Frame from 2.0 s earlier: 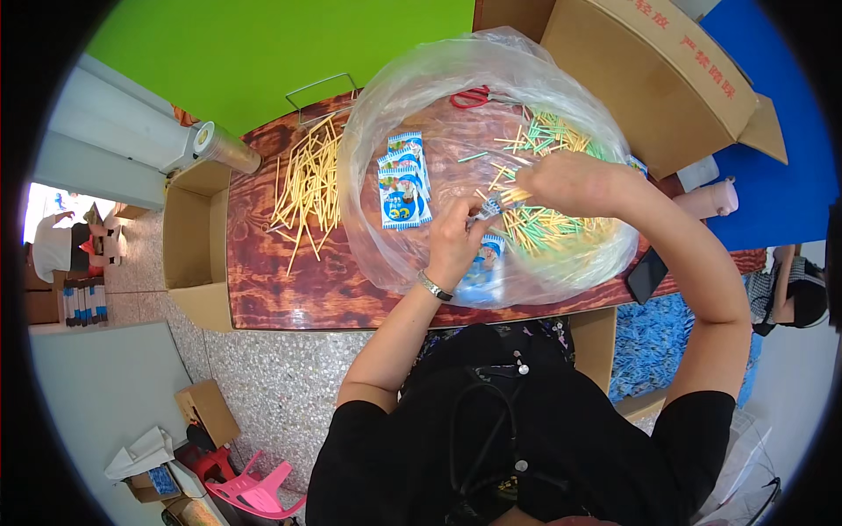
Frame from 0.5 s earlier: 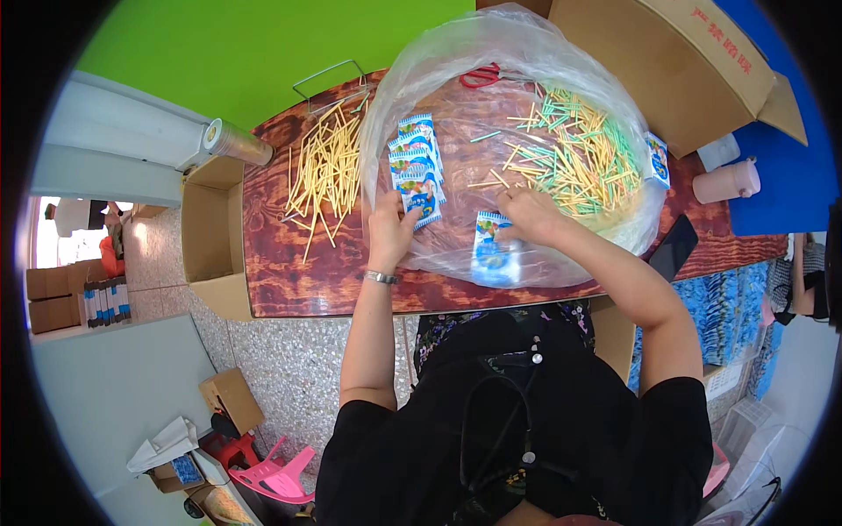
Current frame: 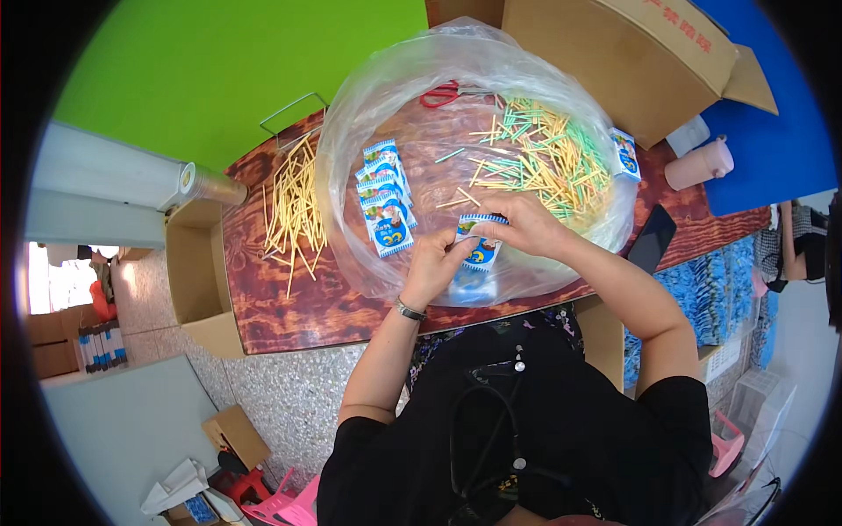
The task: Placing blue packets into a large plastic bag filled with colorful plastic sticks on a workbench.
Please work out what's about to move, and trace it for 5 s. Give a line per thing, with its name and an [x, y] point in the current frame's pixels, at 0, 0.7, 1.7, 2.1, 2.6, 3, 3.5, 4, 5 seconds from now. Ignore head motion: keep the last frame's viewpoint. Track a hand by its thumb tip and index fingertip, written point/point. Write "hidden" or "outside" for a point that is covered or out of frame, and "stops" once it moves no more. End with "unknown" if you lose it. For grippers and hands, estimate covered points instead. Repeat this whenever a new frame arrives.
blue candy packet: [479, 241] [489, 225] [477, 224] [464, 219] [460, 202] [461, 205] [466, 203] [469, 204] [396, 238]
bunch of yellow and green sticks: hidden hidden [534, 160] [515, 171] [493, 156] [498, 194] [497, 183] [475, 182] hidden
left hand: [474, 241]/[471, 241] [491, 233]/[471, 238] [479, 230]/[468, 228] [470, 229]/[459, 222] [470, 214]/[454, 207] [464, 214]/[454, 202] [465, 211]/[457, 202] [474, 210]/[465, 196] [397, 254]/[387, 243]
right hand: [481, 230]/[469, 213] [573, 198]/[581, 176] [539, 171]/[540, 161] [525, 178]/[530, 178] [503, 176]/[505, 168] [510, 203]/[513, 188] [514, 194]/[519, 178] [507, 190]/[501, 176] [498, 219]/[506, 212]

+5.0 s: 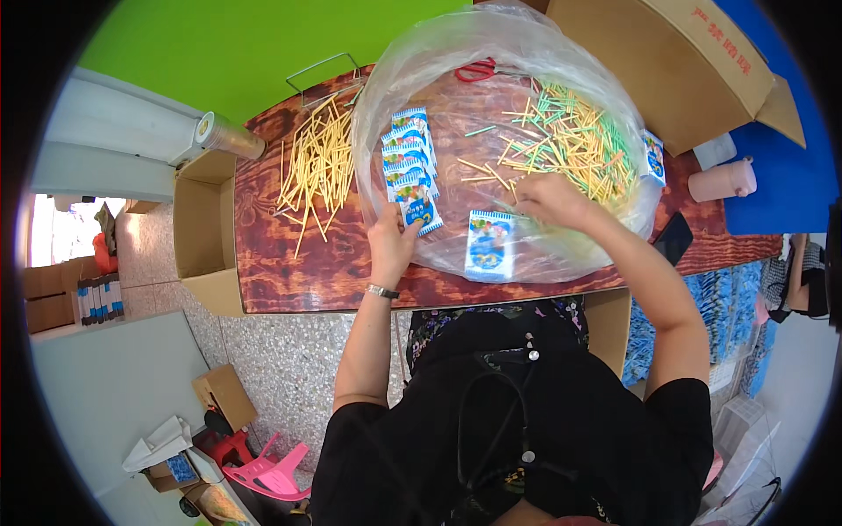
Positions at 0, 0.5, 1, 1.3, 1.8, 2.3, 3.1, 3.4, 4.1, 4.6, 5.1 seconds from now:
blue candy packet: [491, 243] [491, 224] [499, 213] [506, 203] [499, 198] [492, 202] [484, 196] [478, 192] [480, 201] [483, 205] [481, 195]
bunch of yellow sticks: hidden hidden hidden hidden [598, 176] [574, 172] [543, 151] [532, 140] [516, 151] [497, 181] [522, 155]
left hand: [416, 224]/[408, 211] [476, 226]/[465, 204] [489, 214]/[483, 215] [501, 210]/[494, 208] [495, 207]/[489, 205] [490, 211]/[485, 208] [488, 206]/[482, 201] [479, 200]/[470, 196] [480, 203]/[471, 201] [499, 201]/[494, 200] [487, 201]/[474, 200]
right hand: [523, 202]/[532, 196] [502, 210]/[504, 203] [573, 177]/[577, 167] [590, 188]/[596, 173] [591, 146]/[580, 158] [571, 175]/[583, 165] [557, 159]/[561, 159] [547, 155]/[547, 144] [520, 177]/[512, 164] [527, 174]/[504, 161] [528, 181]/[521, 164]

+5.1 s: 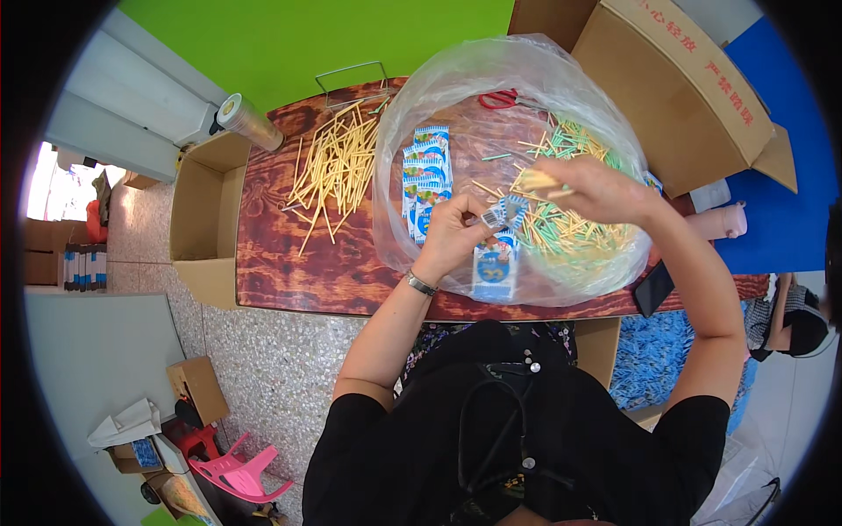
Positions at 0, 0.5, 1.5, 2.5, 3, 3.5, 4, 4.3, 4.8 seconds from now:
blue candy packet: [501, 216] [495, 211] [519, 199] [567, 174] [473, 203] [422, 203] stops
blue candy packet: [493, 266] [493, 266] [493, 266] [493, 266] [493, 266] [493, 266] [495, 257] [503, 239] [511, 219]
left hand: [500, 223]/[488, 220] [496, 216]/[488, 214] [517, 202]/[509, 207] [559, 172]/[567, 164] [450, 205]/[447, 193] [433, 218]/[399, 177] [484, 278]/[478, 269] [483, 232]/[479, 221] [504, 222]/[497, 221]
right hand: [545, 208]/[540, 191] [564, 201]/[562, 187] [568, 181]/[570, 176] [616, 179]/[609, 138] [499, 185]/[492, 173] [465, 190]/[459, 173] [494, 247]/[494, 221] [505, 231]/[493, 217] [553, 193]/[545, 183]

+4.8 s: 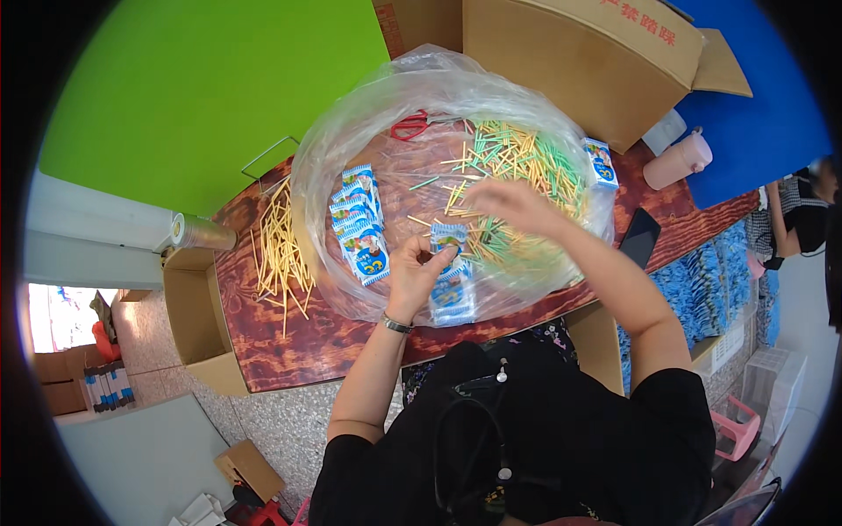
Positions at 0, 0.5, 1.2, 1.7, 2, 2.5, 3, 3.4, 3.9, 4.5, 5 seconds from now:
blue candy packet: [449, 250] [453, 254] [448, 258] [443, 258] [433, 259] [416, 256] [408, 246] [408, 242] [413, 241] [422, 237] [382, 254]
bunch of mostly green sticks: hidden hidden hidden hidden [540, 176] [461, 196] [440, 197] [437, 219] [441, 210] [444, 221] hidden
left hand: [450, 250]/[443, 250] [462, 255]/[459, 250] [453, 255]/[451, 254] [449, 254]/[447, 252] [439, 258]/[437, 251] [427, 255]/[419, 246] [425, 244]/[410, 240] [423, 239]/[406, 235] [418, 245]/[410, 238] [426, 243]/[411, 224] [400, 270]/[380, 249]
right hand: [485, 206]/[475, 198] [556, 180]/[567, 152] [541, 196]/[548, 177] [539, 166]/[546, 169] [524, 157]/[526, 171] [466, 193]/[470, 190] [444, 211]/[446, 201] [449, 228]/[461, 219] [461, 208]/[475, 197] [451, 219]/[430, 199] [408, 228]/[398, 221]

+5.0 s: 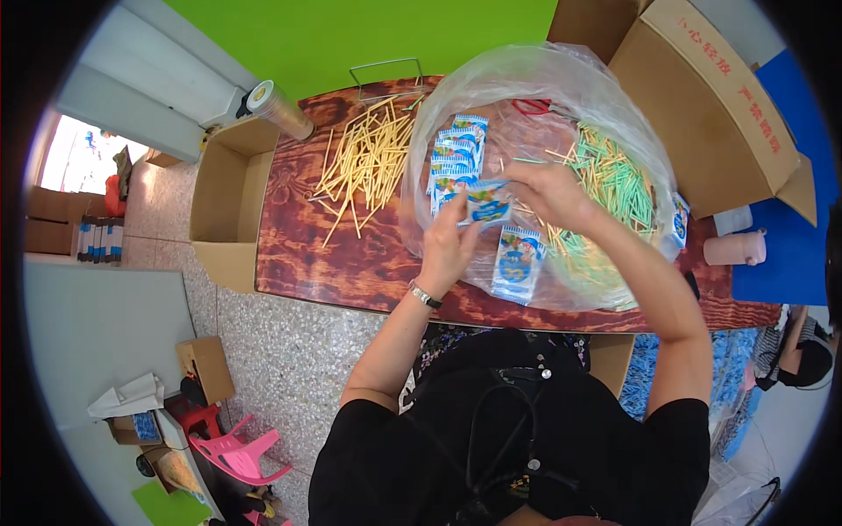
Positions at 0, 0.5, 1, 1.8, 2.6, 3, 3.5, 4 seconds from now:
blue candy packet: [484, 204] [456, 208] stops
blue candy packet: [517, 262] [516, 265] [540, 237] [548, 231] [543, 226] [530, 216] [522, 217] [509, 210]
bunch of mostly green sticks: hidden hidden hidden hidden hidden [636, 204] [561, 192] [544, 190]
left hand: [483, 228]/[474, 200] [468, 240]/[466, 225] [524, 236]/[521, 233] [537, 235]/[536, 234] [539, 234]/[532, 233] [529, 227]/[522, 228] [517, 226]/[500, 227] [515, 213]/[500, 211]
right hand: [512, 192]/[505, 181] [521, 249]/[529, 233] [543, 228]/[546, 216] [552, 223]/[552, 207] [615, 205]/[626, 209] [636, 195]/[627, 201] [573, 194]/[574, 195] [563, 205]/[559, 191]

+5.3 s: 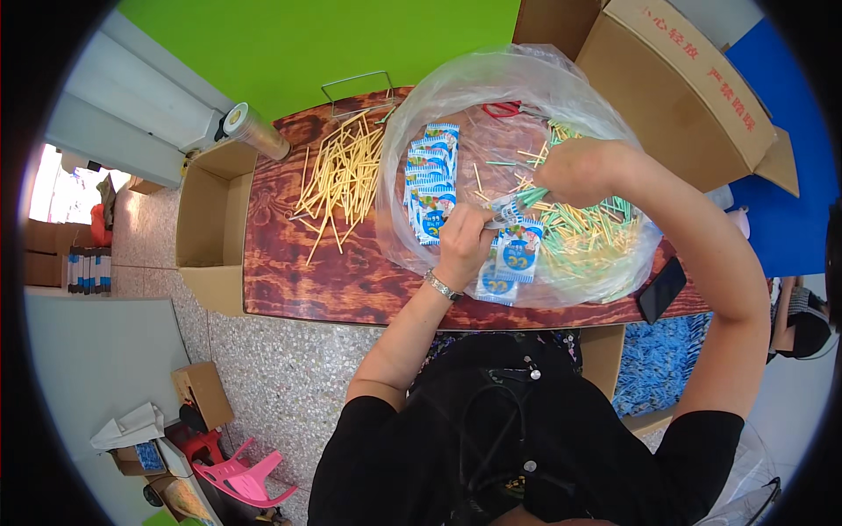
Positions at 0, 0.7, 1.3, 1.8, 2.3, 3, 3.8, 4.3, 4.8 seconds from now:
blue candy packet: [503, 213] [506, 218] [492, 203] [434, 224] stops
blue candy packet: [518, 251] [518, 251] [518, 251] [523, 246] [524, 238] [505, 232] [503, 228] [494, 221] [475, 223]
bunch of yellow and green sticks: hidden hidden hidden hidden hidden hidden [608, 195] [547, 175] [532, 178]
left hand: [492, 225]/[493, 216] [498, 228]/[495, 219] [494, 219]/[488, 205] [428, 227]/[415, 222] [513, 245]/[509, 246] [500, 241]/[489, 246] [501, 236]/[490, 241] [493, 228]/[484, 236] [478, 229]/[468, 234]
right hand: [557, 201]/[563, 193] [563, 205]/[573, 200] [519, 199]/[509, 174] [529, 232]/[518, 212] [528, 231]/[526, 218] [594, 173]/[588, 169] [598, 181]/[592, 183] [553, 188]/[547, 179] [538, 179]/[541, 179]

